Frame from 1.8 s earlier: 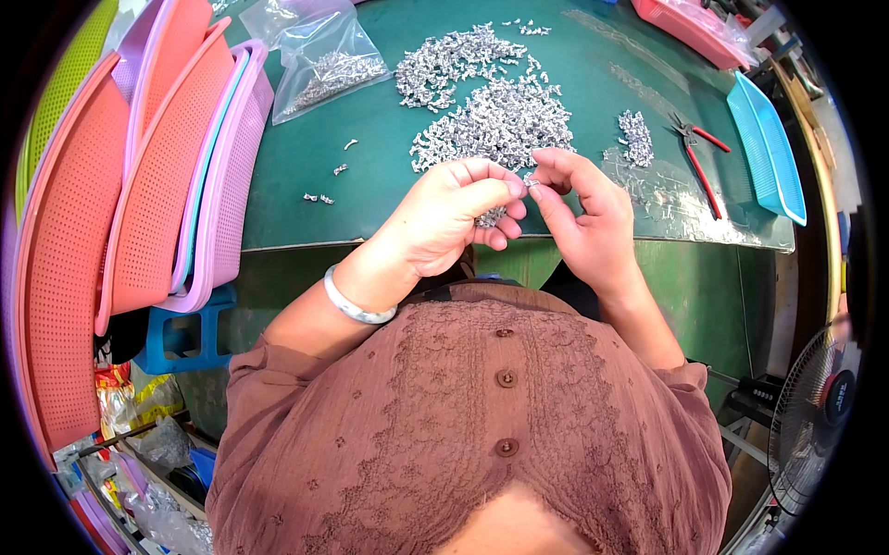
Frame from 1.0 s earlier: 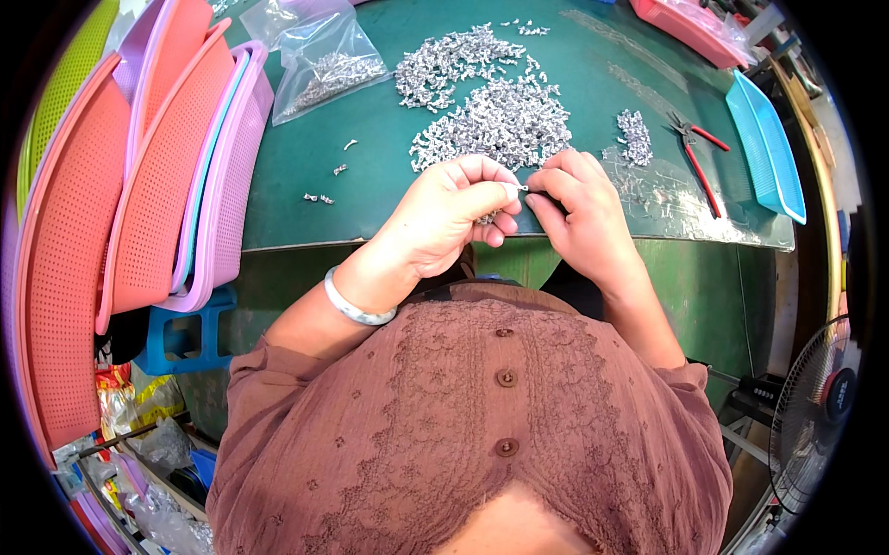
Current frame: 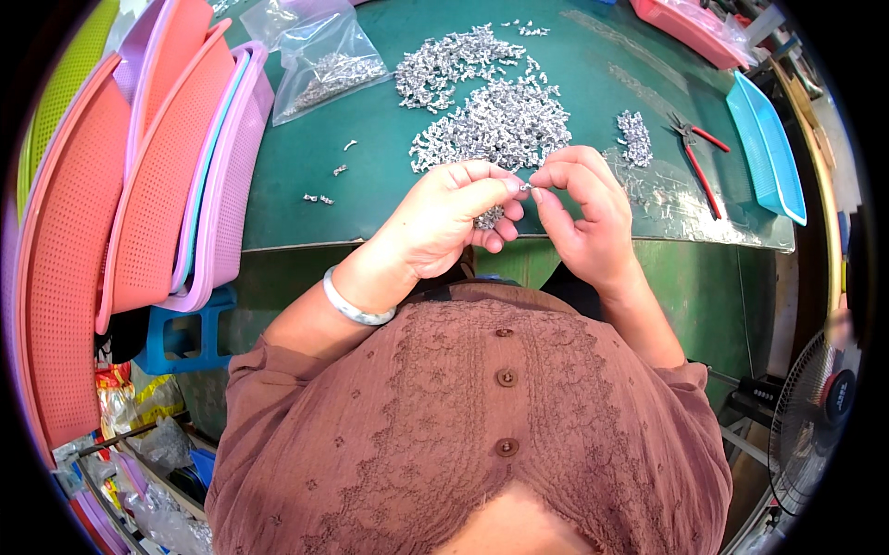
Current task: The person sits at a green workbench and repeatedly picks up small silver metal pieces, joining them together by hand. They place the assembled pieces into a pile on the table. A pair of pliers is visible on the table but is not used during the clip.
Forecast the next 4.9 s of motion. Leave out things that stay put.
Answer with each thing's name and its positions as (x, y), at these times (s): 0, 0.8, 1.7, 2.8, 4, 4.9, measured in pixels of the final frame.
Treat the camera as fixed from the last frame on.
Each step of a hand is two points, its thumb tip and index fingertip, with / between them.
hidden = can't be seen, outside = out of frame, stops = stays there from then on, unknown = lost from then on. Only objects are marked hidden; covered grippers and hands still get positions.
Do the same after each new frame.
handful of small silver metal pieces: (488, 218) (481, 207) (492, 202) outside hidden hidden
left hand: (510, 182)/(521, 190) (482, 173)/(498, 175) (477, 166)/(517, 160) outside (458, 75)/(471, 68) (506, 178)/(518, 189)
right hand: (543, 193)/(545, 183) (556, 185)/(555, 175) (536, 191)/(528, 178) (560, 188)/(562, 176) (541, 190)/(547, 176) (535, 184)/(537, 176)

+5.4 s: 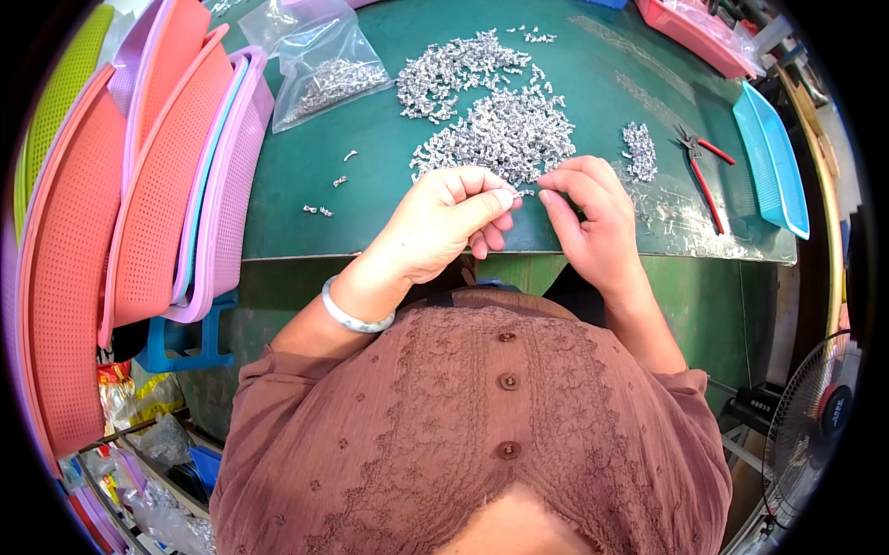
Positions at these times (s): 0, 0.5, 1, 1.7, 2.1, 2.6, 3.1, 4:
right hand: (544, 198)/(549, 185) (539, 198)/(541, 193) (535, 199)/(538, 194) (537, 206)/(531, 197) (532, 211)/(534, 203) stops

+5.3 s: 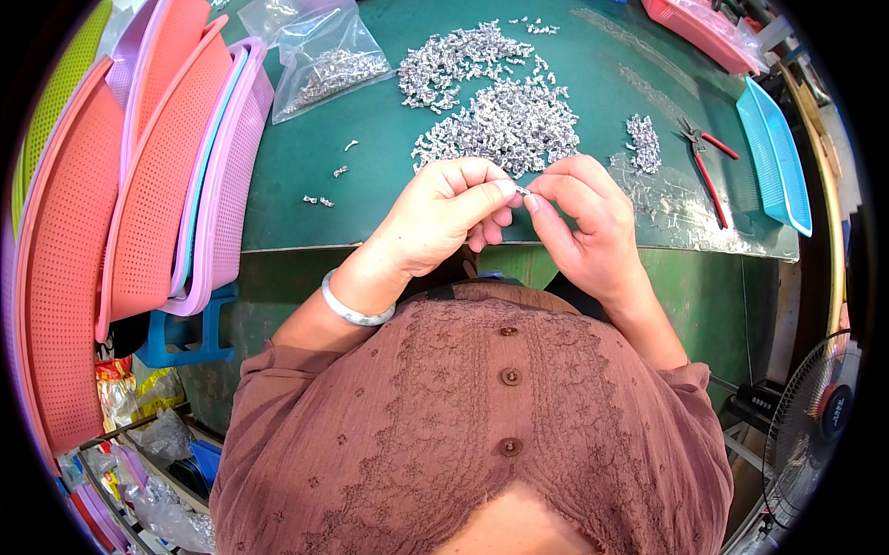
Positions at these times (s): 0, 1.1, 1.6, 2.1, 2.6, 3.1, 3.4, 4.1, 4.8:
right hand: (536, 198)/(540, 195) (539, 195)/(540, 148) (538, 194)/(540, 152) (540, 192)/(543, 148) (538, 192)/(544, 146) (540, 193)/(541, 152) (541, 194)/(542, 155) (540, 197)/(540, 160) (542, 196)/(545, 151)

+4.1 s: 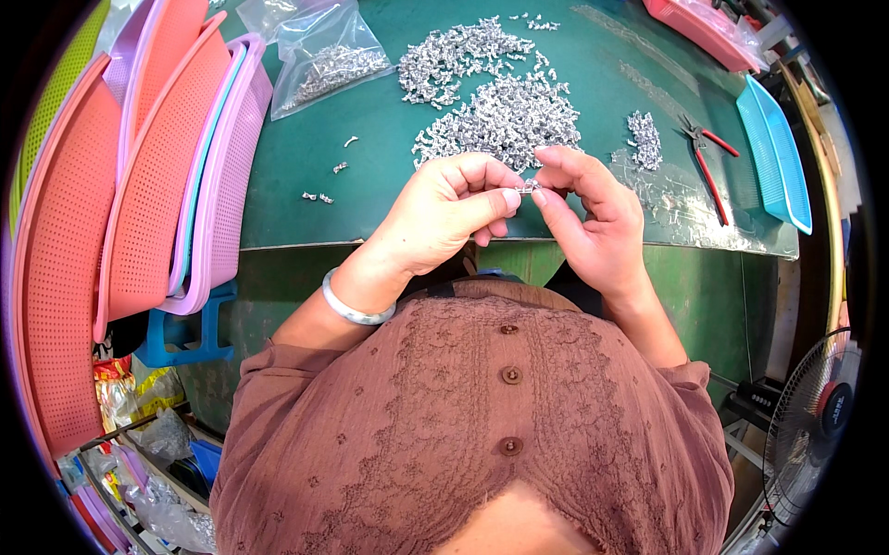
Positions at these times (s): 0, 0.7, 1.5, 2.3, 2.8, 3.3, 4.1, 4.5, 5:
small silver metal piece: hidden hidden hidden hidden hidden (474, 155) (472, 172) (463, 168) (459, 173)
left hand: (516, 197)/(522, 191) (508, 185)/(515, 181) (515, 176)/(518, 184) (467, 146)/(487, 156) (458, 150)/(477, 153) (465, 153)/(475, 158) (457, 170)/(469, 178) stops
right hand: (541, 192)/(542, 156) (544, 192)/(547, 146) (541, 194)/(539, 152) (539, 175)/(538, 161) (491, 191)/(486, 175) (525, 187)/(528, 174) (538, 354)/(528, 352) (535, 358)/(519, 352) (487, 370)/(471, 355)

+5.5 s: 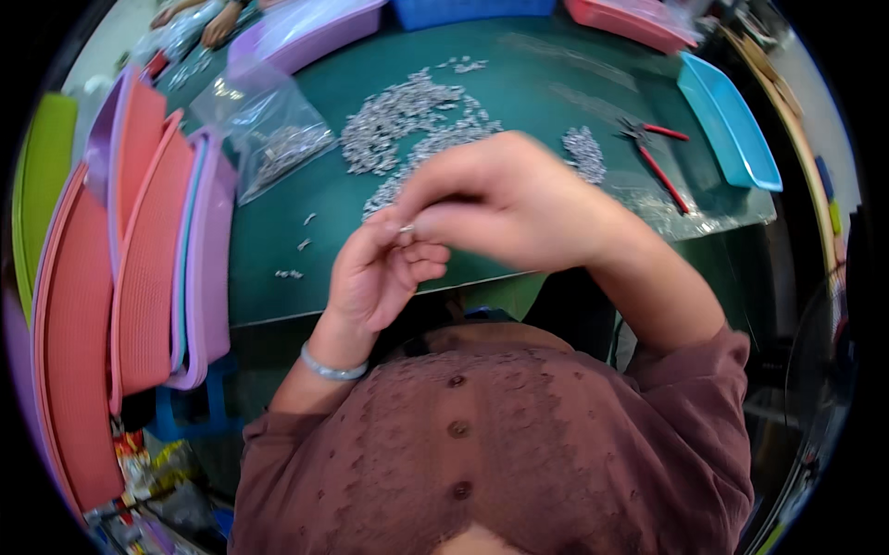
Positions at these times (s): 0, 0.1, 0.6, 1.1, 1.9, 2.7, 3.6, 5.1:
small silver metal piece: (406, 229) (416, 230) (454, 215) (461, 216) (459, 214) (459, 213) hidden hidden
left hand: (384, 219)/(404, 211) (399, 223)/(406, 226) (441, 220)/(450, 203) (452, 218)/(456, 205) (448, 217)/(455, 203) (445, 218)/(452, 205) (441, 216)/(444, 210) (460, 216)/(467, 218)
right hand: (428, 230)/(408, 229) (466, 204)/(445, 195) (471, 212)/(452, 190) (469, 212)/(450, 190) (470, 216)/(463, 209) (470, 214)/(463, 210) (473, 211)/(466, 204) (479, 217)/(475, 210)

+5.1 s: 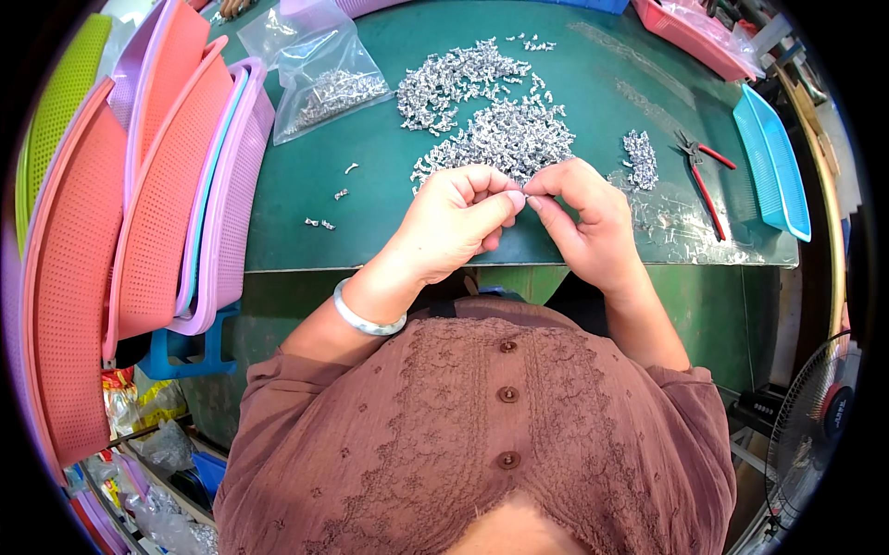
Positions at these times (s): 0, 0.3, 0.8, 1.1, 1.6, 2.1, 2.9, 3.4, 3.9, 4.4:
small silver metal piece: hidden hidden hidden hidden hidden hidden hidden hidden (561, 191) (537, 199)
left hand: (517, 193)/(522, 197) (514, 192)/(521, 201) (511, 189)/(520, 201) (514, 193)/(520, 198) (512, 203)/(517, 199) (478, 189)/(494, 181) (519, 204)/(526, 204) (506, 197)/(511, 196) (484, 189)/(486, 192) (518, 185)/(523, 202)
right hand: (537, 198)/(536, 191) (534, 200)/(533, 189) (534, 199)/(534, 190) (533, 204)/(533, 192) (551, 198)/(552, 190) (544, 204)/(548, 197) (551, 205)/(559, 192) (554, 205)/(555, 195) (570, 199)/(573, 186) (546, 204)/(556, 163)

